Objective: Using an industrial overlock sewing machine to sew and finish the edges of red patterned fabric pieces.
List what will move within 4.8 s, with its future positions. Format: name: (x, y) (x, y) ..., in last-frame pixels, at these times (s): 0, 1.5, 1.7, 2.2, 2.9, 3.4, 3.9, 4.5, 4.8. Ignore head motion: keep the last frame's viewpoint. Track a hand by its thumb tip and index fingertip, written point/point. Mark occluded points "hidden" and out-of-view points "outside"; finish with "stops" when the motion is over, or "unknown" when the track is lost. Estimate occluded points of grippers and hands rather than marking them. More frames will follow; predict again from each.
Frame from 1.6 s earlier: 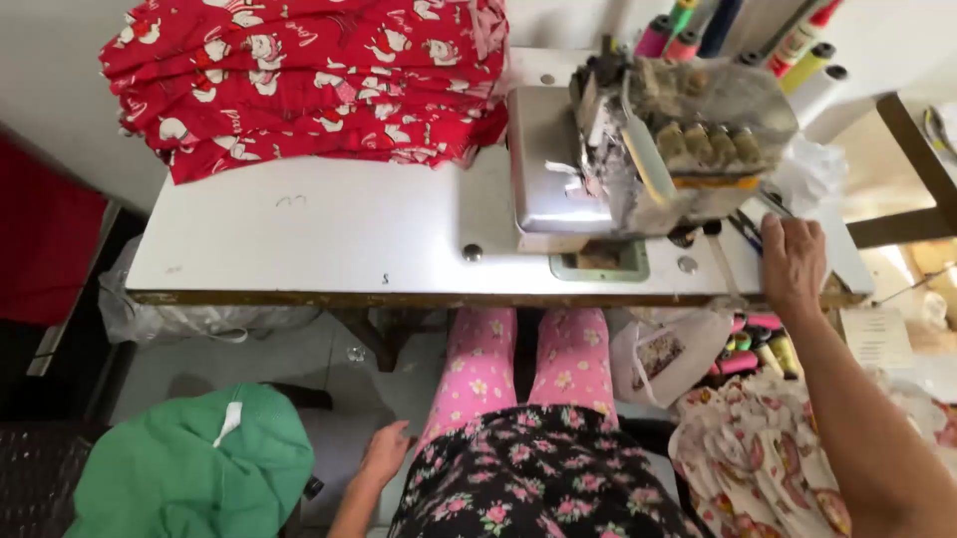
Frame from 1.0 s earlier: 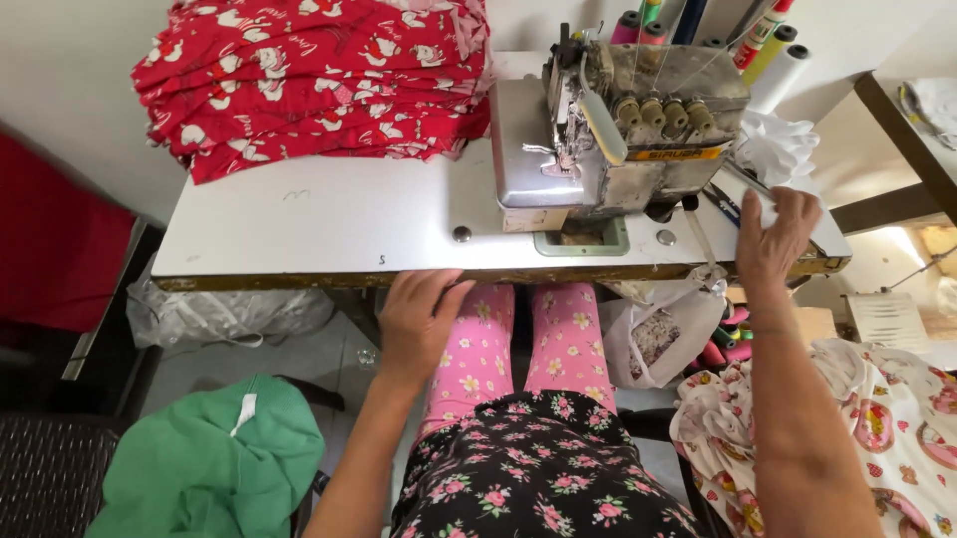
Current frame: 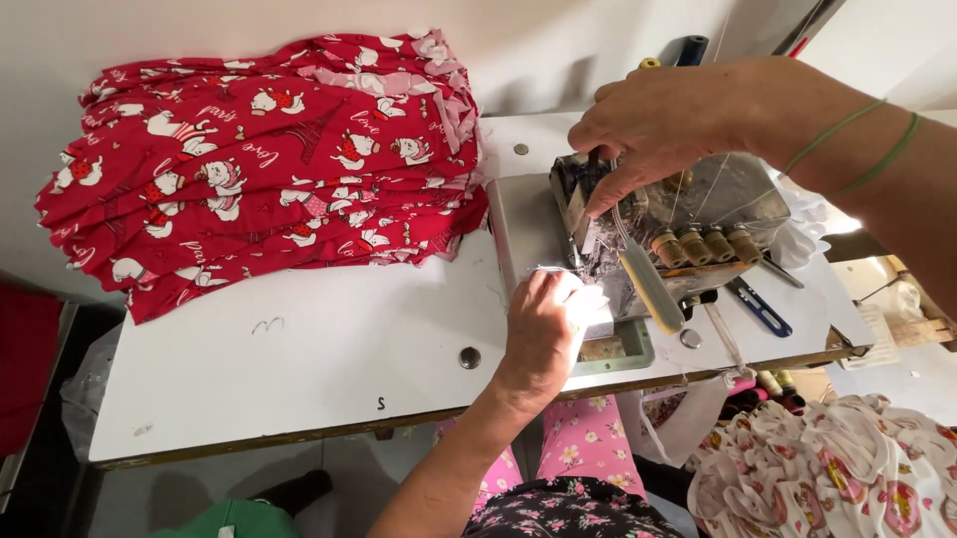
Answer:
metal presser foot arm: (568, 227) (531, 220) stops
left hand: (565, 304)/(590, 292) (589, 278)/(596, 286) (588, 278)/(593, 286) (598, 286)/(616, 271) (573, 281)/(592, 276) (578, 277)/(589, 283) (595, 273)/(604, 271) (588, 267)/(594, 272) (569, 286)/(606, 264)
right hand: (592, 220)/(614, 168) (871, 254)/(854, 273) (829, 270)/(818, 283) (813, 251)/(820, 245) (756, 236)/(742, 217) (760, 240)/(746, 229) (753, 226)/(751, 237) (773, 230)/(777, 247) (814, 261)/(806, 271)

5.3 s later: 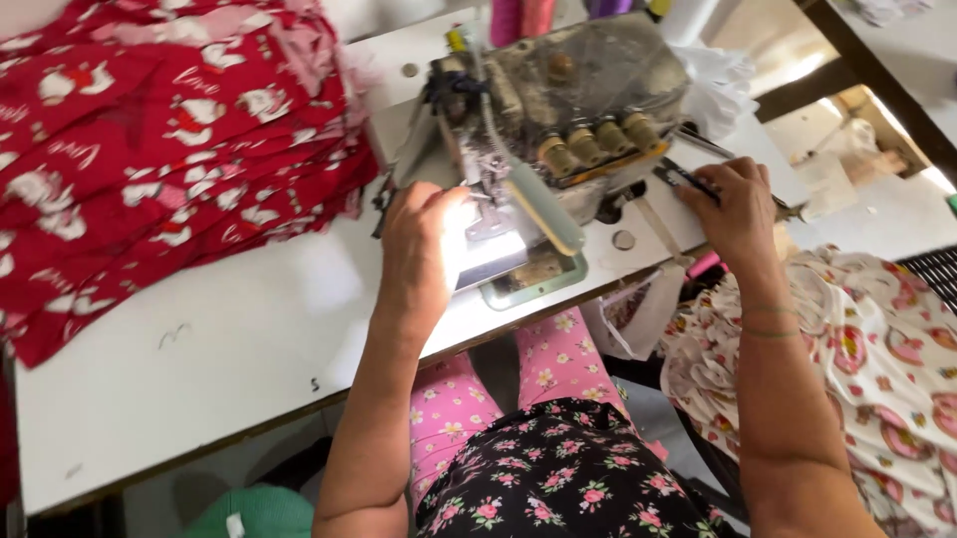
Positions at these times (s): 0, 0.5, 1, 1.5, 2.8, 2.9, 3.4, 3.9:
metal tweezers: (706, 145) (703, 144) (692, 154) (589, 286) (474, 250) (474, 248) (448, 320) hidden
left hand: (466, 215)/(466, 202) (460, 207)/(455, 195) (425, 230)/(435, 206) (414, 251)/(430, 234) (415, 238)/(411, 242) (415, 236)/(412, 241) (447, 218)/(454, 226) (422, 234)/(434, 237)
right hand: (681, 188)/(699, 175) (720, 157)/(730, 154) (714, 161)/(710, 171) (626, 316)/(610, 305) (518, 282)/(519, 272) (514, 276)/(514, 263) (490, 324)/(485, 311) (731, 271)/(710, 284)

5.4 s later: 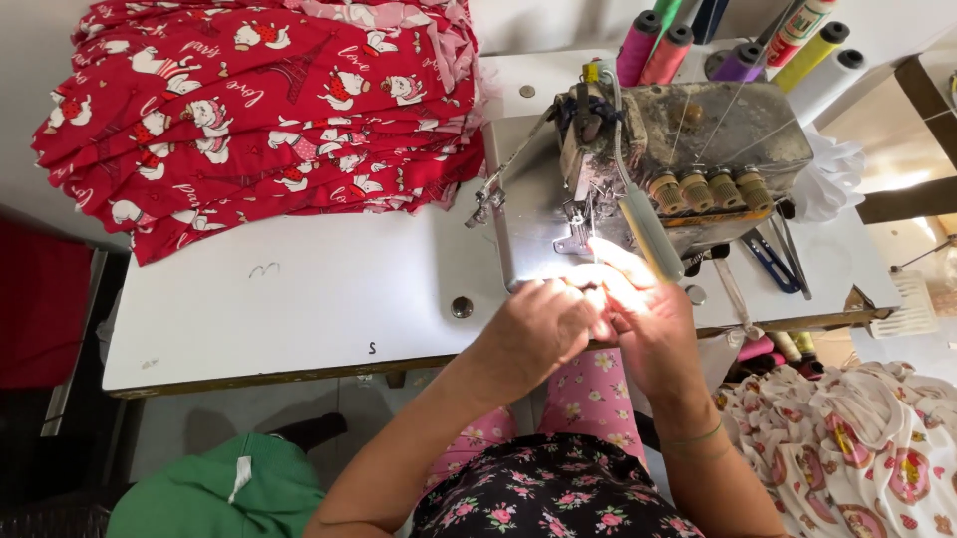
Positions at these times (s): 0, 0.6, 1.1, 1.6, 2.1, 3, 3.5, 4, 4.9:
white sewing thread: (588, 251) (591, 262) (581, 296) (594, 214) (578, 254) (576, 267) (582, 271) (541, 338) (580, 223)
left hand: (584, 326)/(584, 322) (532, 214)/(533, 218) (587, 227)/(596, 206) (561, 217)/(589, 213) (533, 280)/(562, 289) (529, 297)/(558, 315) (564, 325)/(577, 342) (498, 440)/(502, 451) (580, 237)/(582, 222)
right hand: (599, 292)/(588, 273) (601, 298)/(588, 302) (591, 352)/(581, 330) (623, 363)/(597, 351) (700, 224)/(741, 199) (691, 197)/(707, 185) (686, 195)/(704, 186) (687, 190)/(705, 185) (692, 202)/(705, 192)

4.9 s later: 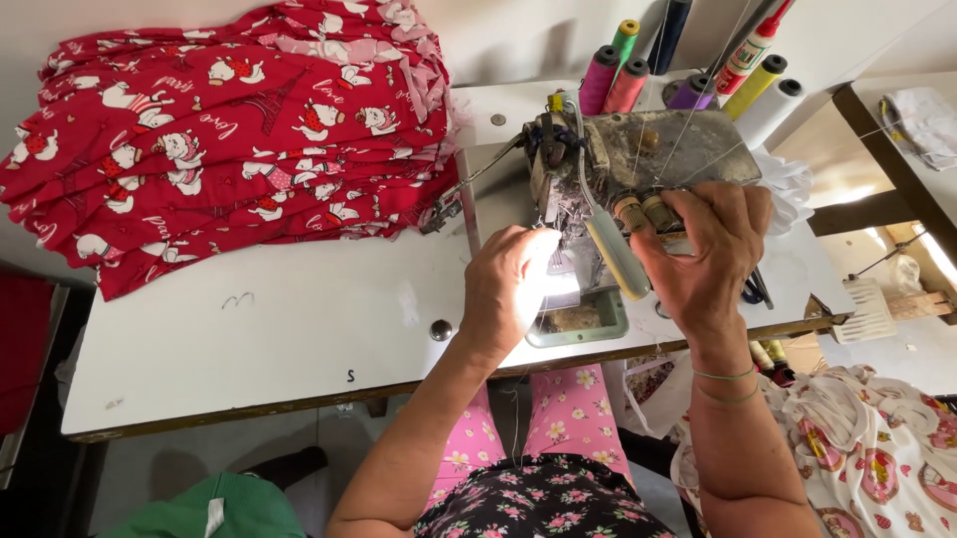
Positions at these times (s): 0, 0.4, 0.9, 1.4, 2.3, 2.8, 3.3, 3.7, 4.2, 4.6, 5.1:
metal tweezers: (763, 288) (763, 288) (763, 288) (763, 288) (763, 288) (763, 288) (763, 288) (746, 233) (589, 306) (566, 256) (561, 255)
white sewing thread: (550, 239) (564, 293) (542, 340) (542, 254) (532, 287) (528, 289) (545, 282) (526, 286) (519, 259) (513, 271) (509, 269)
left hand: (551, 252)/(552, 238) (547, 333)/(558, 344) (494, 440)/(505, 452) (530, 270)/(530, 230) (526, 270)/(537, 286) (517, 282)/(541, 272) (529, 271)/(549, 259) (502, 277)/(532, 261) (513, 265)/(522, 262) (508, 266)/(520, 254) (504, 262)/(514, 258)
right hand: (651, 216)/(662, 207) (650, 217)/(660, 201) (648, 211)/(658, 197) (625, 215)/(652, 207) (622, 217)/(650, 203) (625, 212)/(650, 200) (770, 242)/(775, 245) (755, 251)/(751, 257) (597, 338)/(586, 318) (562, 287)/(562, 276) (559, 284)/(557, 276)

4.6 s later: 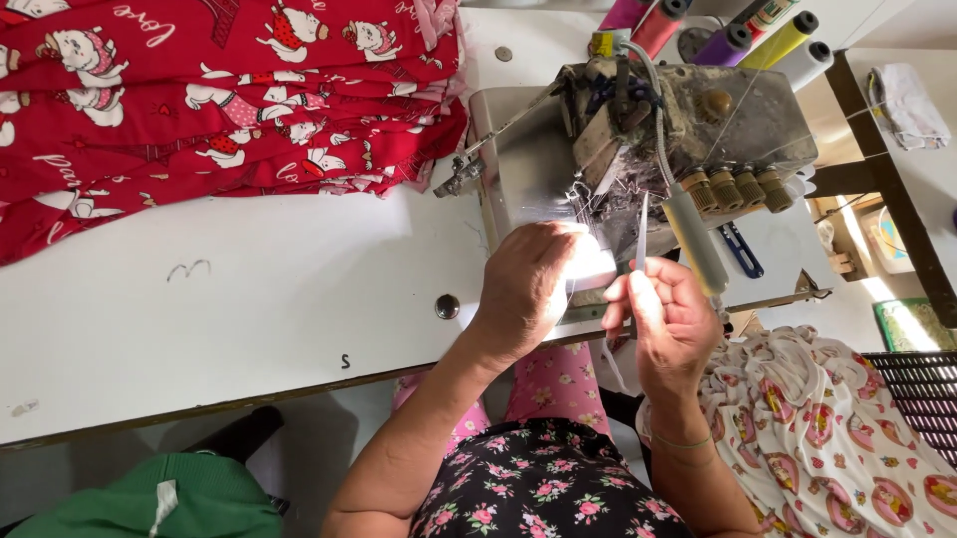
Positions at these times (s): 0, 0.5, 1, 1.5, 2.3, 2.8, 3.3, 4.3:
metal tweezers: (641, 242) (628, 239) (629, 239) (636, 231) (645, 237) (646, 230) (651, 226) (648, 267)
white sewing thread: (577, 257) (571, 254) (570, 262) (563, 276) (581, 277) (582, 276) (590, 271) (599, 269)
left hand: (567, 250)/(590, 238) (563, 245)/(581, 242) (562, 247)/(581, 243) (562, 246)/(575, 249) (574, 249)/(590, 249) (575, 248)/(591, 248) (580, 236)/(595, 241) (583, 277)/(594, 290)
right hand: (636, 279)/(633, 265) (633, 276)/(628, 266) (634, 271)/(629, 263) (638, 267)/(630, 257) (633, 271)/(628, 257) (637, 265)/(631, 254) (642, 263)/(638, 248) (649, 300)/(636, 291)

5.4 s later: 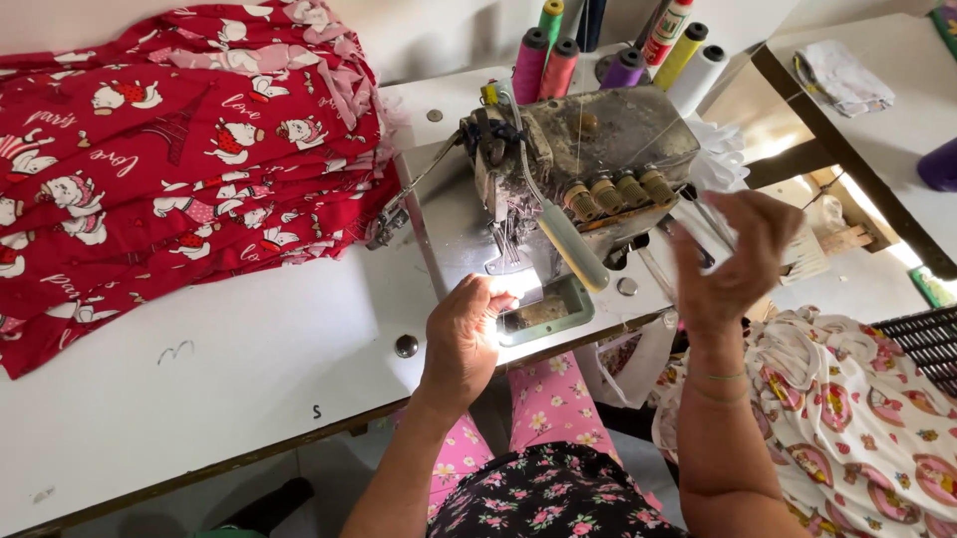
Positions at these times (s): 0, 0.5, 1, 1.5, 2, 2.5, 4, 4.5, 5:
white sewing thread: (516, 290) (505, 287) (501, 287) (506, 355) (513, 317) hidden hidden hidden hidden
left hand: (498, 302)/(496, 312) (502, 299)/(505, 308) (499, 295)/(504, 307) (505, 410)/(518, 416) (516, 440)/(504, 446) (517, 431)/(514, 423) (494, 421)/(492, 410) (498, 406)/(497, 388) (510, 275)/(498, 301)
right hand: (681, 213)/(704, 198) (596, 199)/(609, 193) (587, 202)/(596, 192) (576, 201)/(594, 189) (632, 232)/(654, 216) (585, 105)/(570, 96) (551, 116)/(561, 90) (595, 66)/(595, 114) (900, 187)/(871, 203)

